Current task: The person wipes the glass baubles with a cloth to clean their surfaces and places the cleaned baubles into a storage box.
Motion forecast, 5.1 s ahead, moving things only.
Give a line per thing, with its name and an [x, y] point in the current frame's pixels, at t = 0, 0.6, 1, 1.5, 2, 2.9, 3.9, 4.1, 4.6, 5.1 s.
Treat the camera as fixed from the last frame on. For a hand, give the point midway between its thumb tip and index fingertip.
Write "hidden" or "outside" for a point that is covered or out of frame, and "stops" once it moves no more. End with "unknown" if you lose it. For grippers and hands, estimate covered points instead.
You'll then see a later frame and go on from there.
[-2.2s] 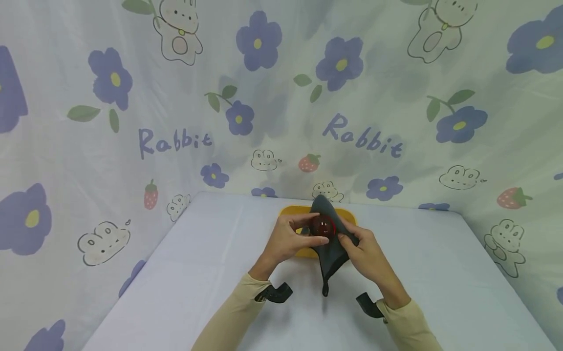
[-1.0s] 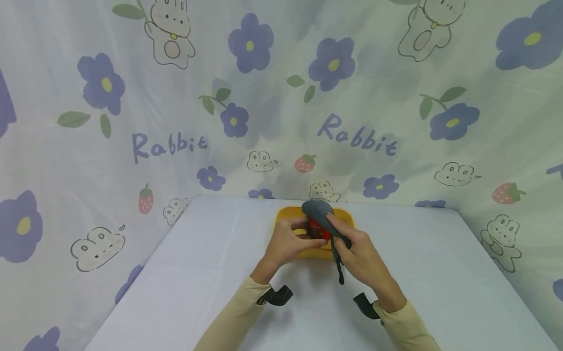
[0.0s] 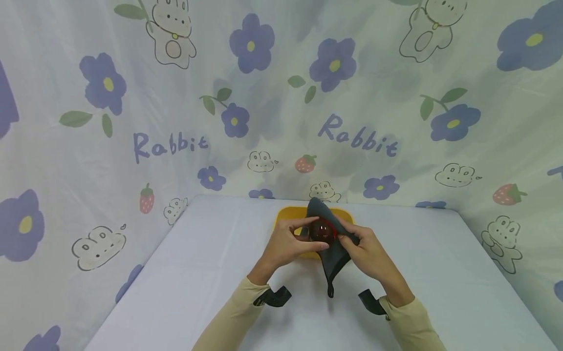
dark grey cloth: [336, 246] [333, 244] [332, 243] [335, 235] [330, 225] [336, 247] [333, 241] [334, 236] [332, 226] [340, 244]
left hand: [315, 234] [312, 227] [308, 221] [313, 230] [319, 239] [315, 234] [311, 226] [312, 229] [319, 239] [318, 238]

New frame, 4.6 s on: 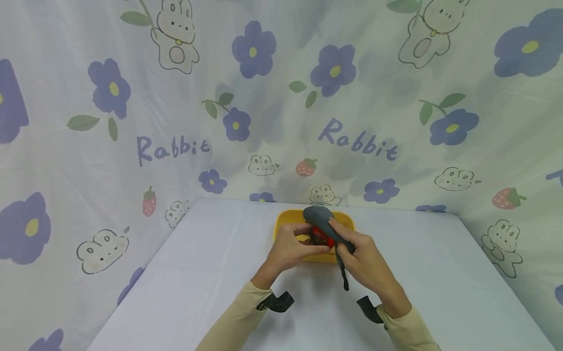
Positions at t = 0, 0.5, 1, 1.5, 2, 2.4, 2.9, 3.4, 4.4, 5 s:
dark grey cloth: [333, 229] [340, 247] [335, 249] [333, 244] [334, 238] [331, 230] [338, 238] [340, 251] [332, 246] [332, 234]
left hand: [319, 242] [318, 241] [314, 235] [312, 229] [312, 230] [315, 238] [320, 242] [319, 241] [310, 227] [314, 235]

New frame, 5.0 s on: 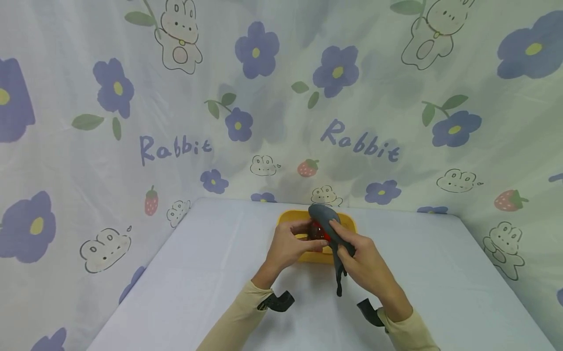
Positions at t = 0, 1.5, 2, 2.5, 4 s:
dark grey cloth: [334, 235] [334, 253] stops

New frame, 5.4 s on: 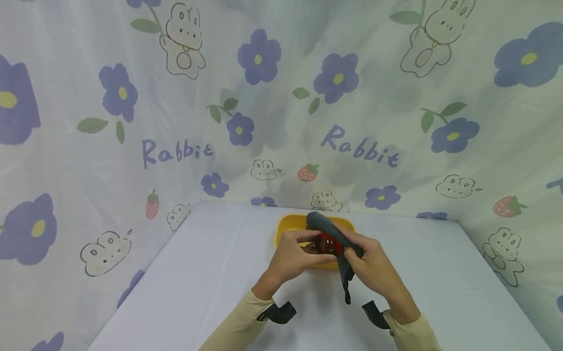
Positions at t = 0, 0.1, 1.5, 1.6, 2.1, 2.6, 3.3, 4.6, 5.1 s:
red glass bauble: [328, 244] [329, 245] [318, 232] [319, 233] [324, 241] [326, 241] [320, 231] [325, 243] [328, 244]
dark grey cloth: [344, 244] [345, 253] [335, 252] [336, 251] [338, 242] [340, 258] [332, 255] [339, 242] [343, 255]
left hand: [324, 248] [324, 247] [310, 232] [312, 234] [320, 245] [318, 243] [312, 232] [320, 249] [321, 247]

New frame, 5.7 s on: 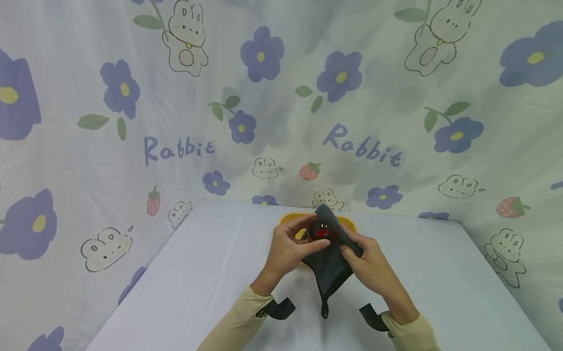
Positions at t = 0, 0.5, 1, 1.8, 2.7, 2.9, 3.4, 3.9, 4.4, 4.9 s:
red glass bauble: [321, 231] [319, 230] [323, 234] [333, 248] [334, 243] [331, 239] [326, 236] [319, 232] [309, 228] [303, 226]
dark grey cloth: [333, 255] [336, 250] [338, 239] [350, 251] [347, 260] [346, 260] [342, 262] [348, 259] [358, 257] [364, 267]
left hand: [314, 230] [311, 228] [317, 238] [328, 250] [325, 243] [323, 241] [317, 238] [311, 232] [303, 227] [296, 226]
right hand: [329, 237] [330, 238] [329, 239] [334, 240] [338, 240] [338, 240] [340, 243] [349, 241] [363, 240] [371, 250]

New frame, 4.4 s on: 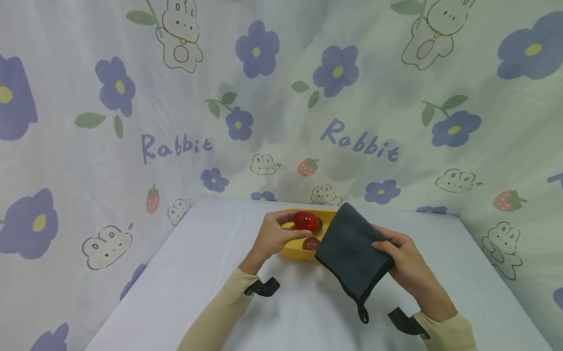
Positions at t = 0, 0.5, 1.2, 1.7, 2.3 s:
dark grey cloth: [355, 253] [361, 262] [366, 272] [374, 278] [383, 284]
left hand: [300, 223] [294, 222] [290, 226] stops
right hand: [359, 235] [367, 245] [372, 256] unknown

